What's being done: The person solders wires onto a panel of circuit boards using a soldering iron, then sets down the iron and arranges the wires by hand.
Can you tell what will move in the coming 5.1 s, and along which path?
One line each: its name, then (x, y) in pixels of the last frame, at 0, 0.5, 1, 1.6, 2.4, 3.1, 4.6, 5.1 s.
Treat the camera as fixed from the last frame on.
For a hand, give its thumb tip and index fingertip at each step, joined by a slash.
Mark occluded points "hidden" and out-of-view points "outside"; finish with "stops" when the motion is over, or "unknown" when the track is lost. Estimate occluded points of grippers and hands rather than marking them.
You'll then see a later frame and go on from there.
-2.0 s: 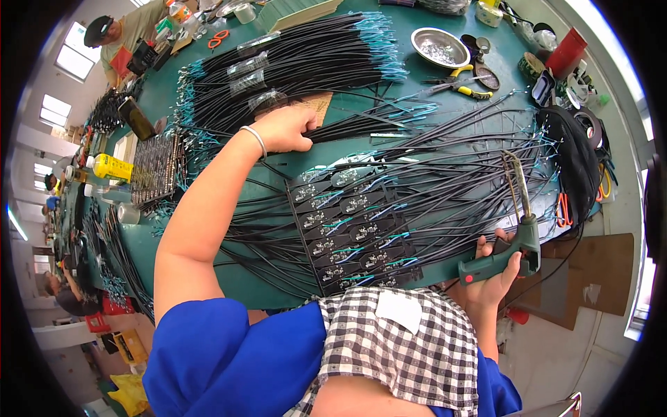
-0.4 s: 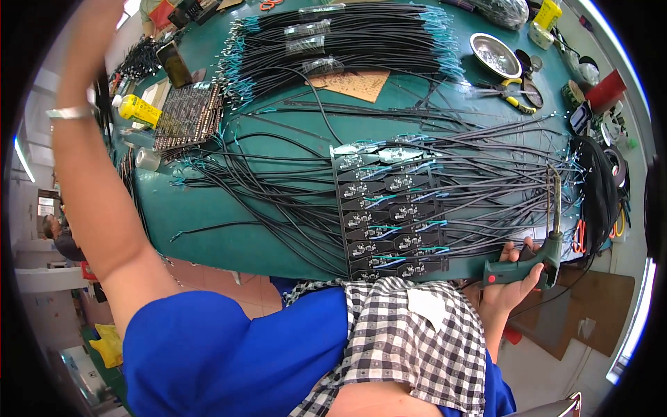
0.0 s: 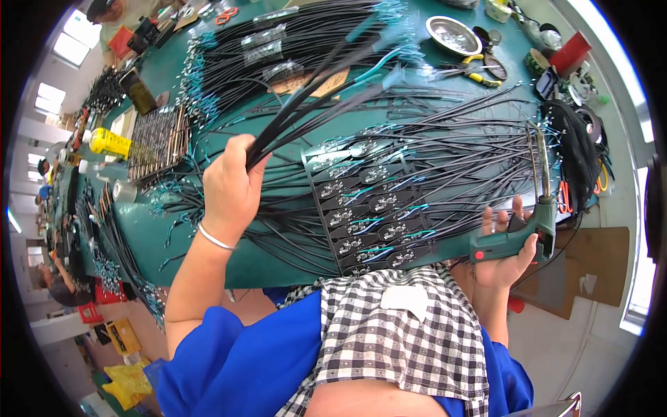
green soldering gun: (541, 217) (498, 144) (510, 173) (525, 169) (521, 158) (518, 192) (557, 172) (558, 170)
handful of black wires with blue tips: (269, 138) (326, 215) (350, 225) (370, 208) (370, 208) (337, 234) (396, 210) (401, 213)
left hand: (271, 156)/(257, 144) (326, 229)/(319, 202) (357, 215)/(357, 208) (406, 71)/(388, 73) (305, 60)/(311, 53) (359, 231)/(366, 213) (489, 187)/(486, 166) (487, 198)/(487, 174)
right hand: (536, 235)/(527, 212) (508, 167)/(478, 133) (514, 195)/(496, 164) (526, 186)/(510, 163) (523, 171)/(505, 152) (512, 211)/(498, 182) (522, 179)/(534, 162) (533, 177)/(535, 158)

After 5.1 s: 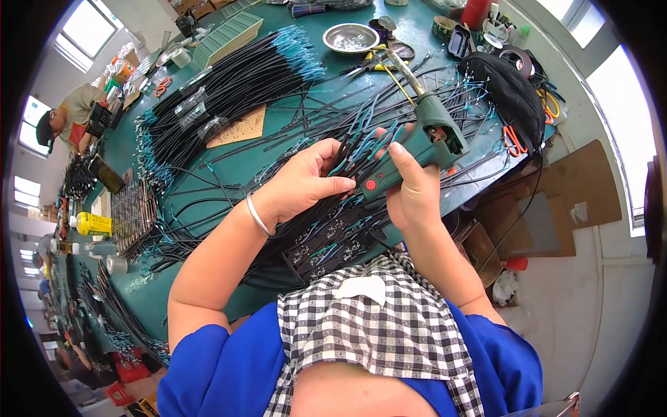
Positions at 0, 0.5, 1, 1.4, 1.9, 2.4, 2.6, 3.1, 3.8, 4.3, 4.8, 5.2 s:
green soldering gun: (431, 123) (429, 126) (411, 131) (439, 113) (455, 113) (436, 113) (434, 113) (436, 118) (418, 135) (397, 156) (398, 187) (428, 125)
handful of black wires with blue tips: (302, 221) (290, 217) (303, 219) (309, 220) (321, 216) (321, 227) (321, 230) (315, 236) (311, 252) (299, 264) (301, 283) (321, 235)
left hand: (356, 183)/(354, 161) (341, 160)/(339, 150) (362, 169)/(355, 152) (362, 174)/(361, 164) (366, 166)/(366, 169) (366, 190)/(359, 207) (366, 183)/(356, 191) (364, 189)/(350, 216) (362, 197)/(357, 183) (309, 206)/(301, 195) (326, 228)/(324, 211) (354, 170)/(355, 166)
right hand: (393, 145)/(405, 124) (385, 153)/(404, 133) (365, 166)/(382, 141) (395, 141)/(412, 122) (411, 136)/(424, 120) (397, 146)/(411, 119) (392, 151)/(407, 122) (388, 158)/(407, 125) (376, 174)/(388, 145) (348, 197)/(361, 166) (332, 224)/(362, 181) (368, 162)/(398, 128)

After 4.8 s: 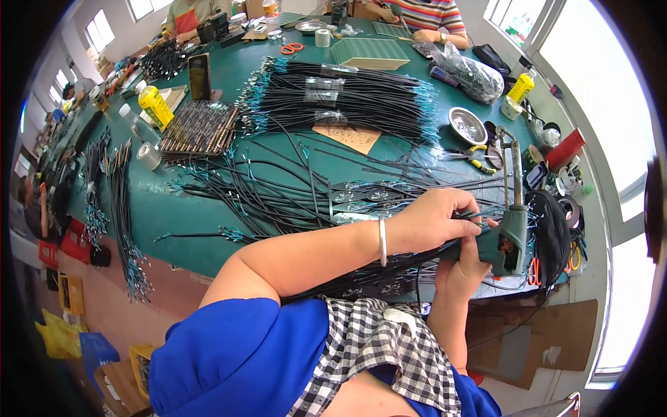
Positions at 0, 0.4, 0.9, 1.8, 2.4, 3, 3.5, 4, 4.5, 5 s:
green soldering gun: (512, 229) (523, 209) (522, 212) (513, 217) (492, 206) (543, 242) (527, 224) (464, 174) (425, 182) (415, 195)
handful of black wires with blue tips: (380, 271) (434, 239) (440, 234) (406, 253) (368, 276) (136, 185) (241, 160) (275, 152) (286, 141) (288, 142)
left hand: (472, 231)/(473, 221) (481, 210)/(479, 209) (496, 186)/(496, 190) (462, 254)/(478, 213) (454, 277)/(438, 273) outside/(243, 6) (292, 146)/(303, 133) (328, 164)/(335, 155) (333, 156)/(340, 150) (336, 159)/(344, 153)
right hand: (467, 233)/(487, 219) (488, 211)/(506, 202) (488, 212)/(506, 205) (479, 219)/(497, 212) (464, 221)/(472, 213) (518, 241)/(524, 226) (506, 234)/(513, 223) (444, 190)/(448, 182) (413, 191)/(412, 188) (400, 208)/(399, 197)

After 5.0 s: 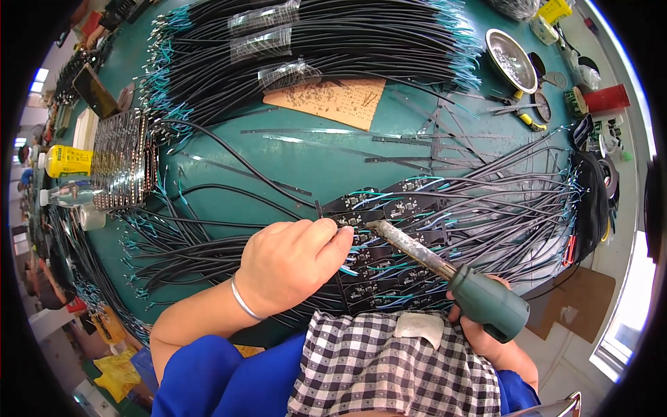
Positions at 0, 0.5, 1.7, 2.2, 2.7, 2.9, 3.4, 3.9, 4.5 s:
green soldering gun: (477, 292) (462, 291) (495, 270) (467, 270) (458, 275) (488, 274) (516, 264) (533, 263) (521, 254)
handful of black wires with blue tips: (221, 257) (220, 259) (223, 252) (221, 249) (222, 249) (225, 249) (212, 253) (288, 228) (308, 210)
left hand: (329, 250)/(343, 234) (326, 248)/(339, 234) (327, 242)/(344, 225) (331, 236)/(344, 216) (331, 233)/(343, 215) (333, 234)/(345, 215) (319, 222)/(326, 206) (405, 219)/(421, 206) (416, 203)/(437, 191)
right hand: (451, 315)/(452, 294) (443, 318)/(441, 296) (466, 301)/(466, 275) (457, 288)/(450, 271) (448, 298)/(449, 276) (458, 302)/(465, 269) (483, 293)/(481, 268) (513, 287)/(518, 264) (508, 278)/(516, 251)

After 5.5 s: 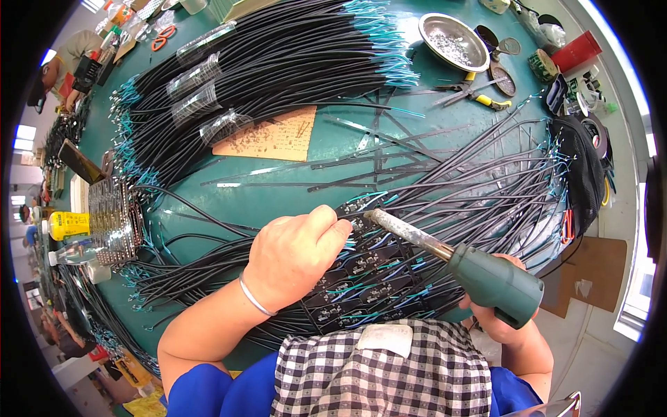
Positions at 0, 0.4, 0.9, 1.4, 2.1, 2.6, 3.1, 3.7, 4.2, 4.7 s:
green soldering gun: (482, 275) (480, 269) (465, 271) (462, 268) (527, 327) (493, 379) (447, 354) (413, 339) (422, 340) (430, 344)
handful of black wires with blue tips: (224, 266) (228, 264) (227, 267) (228, 266) (190, 345) (200, 343) (208, 342) (208, 322) (210, 325) (212, 328)
left hand: (328, 240)/(340, 229) (331, 244)/(346, 233) (331, 249)/(344, 238) (333, 247)/(342, 237) (285, 285)/(295, 267) unknown
right hand: (471, 294)/(478, 260) (469, 306)/(470, 271) (460, 304)/(462, 264) (463, 305)/(468, 257) (501, 359)/(513, 313) (470, 409)/(485, 358) (422, 372)/(422, 350) (398, 354)/(389, 342) (401, 357)/(397, 343) (407, 361)/(405, 345)

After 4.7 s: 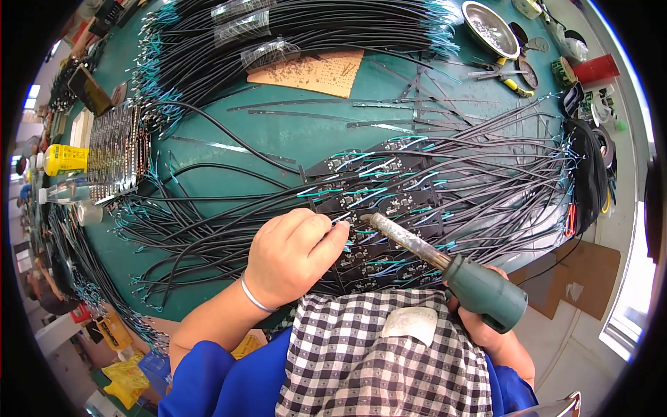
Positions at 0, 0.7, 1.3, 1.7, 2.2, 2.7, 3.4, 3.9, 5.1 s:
green soldering gun: (475, 285) (459, 289) (508, 310) (486, 316) (479, 315) (467, 320) (490, 315) (487, 312) (468, 316)
handful of black wires with blue tips: (227, 248) (229, 250) (223, 293) (252, 304) (257, 299) (257, 302) (254, 305) (252, 306) (248, 298)
left hand: (331, 242)/(343, 226) (332, 242)/(343, 230) (331, 277)/(350, 266) (344, 291)/(368, 282) (353, 295)/(366, 281) (352, 298)/(364, 283) (349, 299)/(365, 285) (347, 297)/(362, 289) (350, 283)/(361, 269)
right hand: (449, 307)/(450, 285) (445, 308)/(443, 294) (480, 326)/(474, 307) (463, 338)/(463, 323) (456, 333)/(458, 316) (453, 337)/(455, 322) (469, 332)/(476, 310) (462, 332)/(468, 312) (452, 331)/(461, 307)

